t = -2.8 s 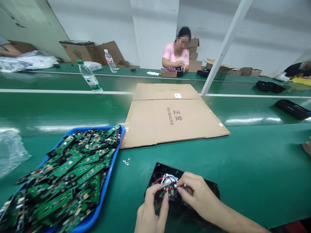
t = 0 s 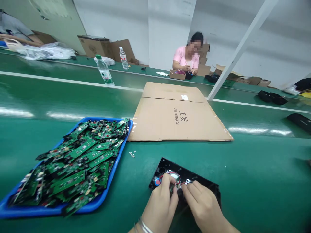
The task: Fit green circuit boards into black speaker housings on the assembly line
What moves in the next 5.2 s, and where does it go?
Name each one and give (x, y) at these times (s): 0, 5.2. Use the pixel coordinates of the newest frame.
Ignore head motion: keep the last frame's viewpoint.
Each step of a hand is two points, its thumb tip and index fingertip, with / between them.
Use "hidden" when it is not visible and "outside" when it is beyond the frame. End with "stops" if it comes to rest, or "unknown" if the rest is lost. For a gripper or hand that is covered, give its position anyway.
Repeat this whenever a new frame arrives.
left hand: (172, 187)/(177, 187) (87, 188)/(94, 179)
right hand: (188, 189)/(179, 188) (153, 198)/(140, 197)

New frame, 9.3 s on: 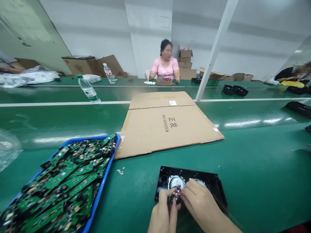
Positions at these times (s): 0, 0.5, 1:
right hand: (183, 190)/(185, 202) (179, 186)/(183, 194) (188, 179)/(185, 186)

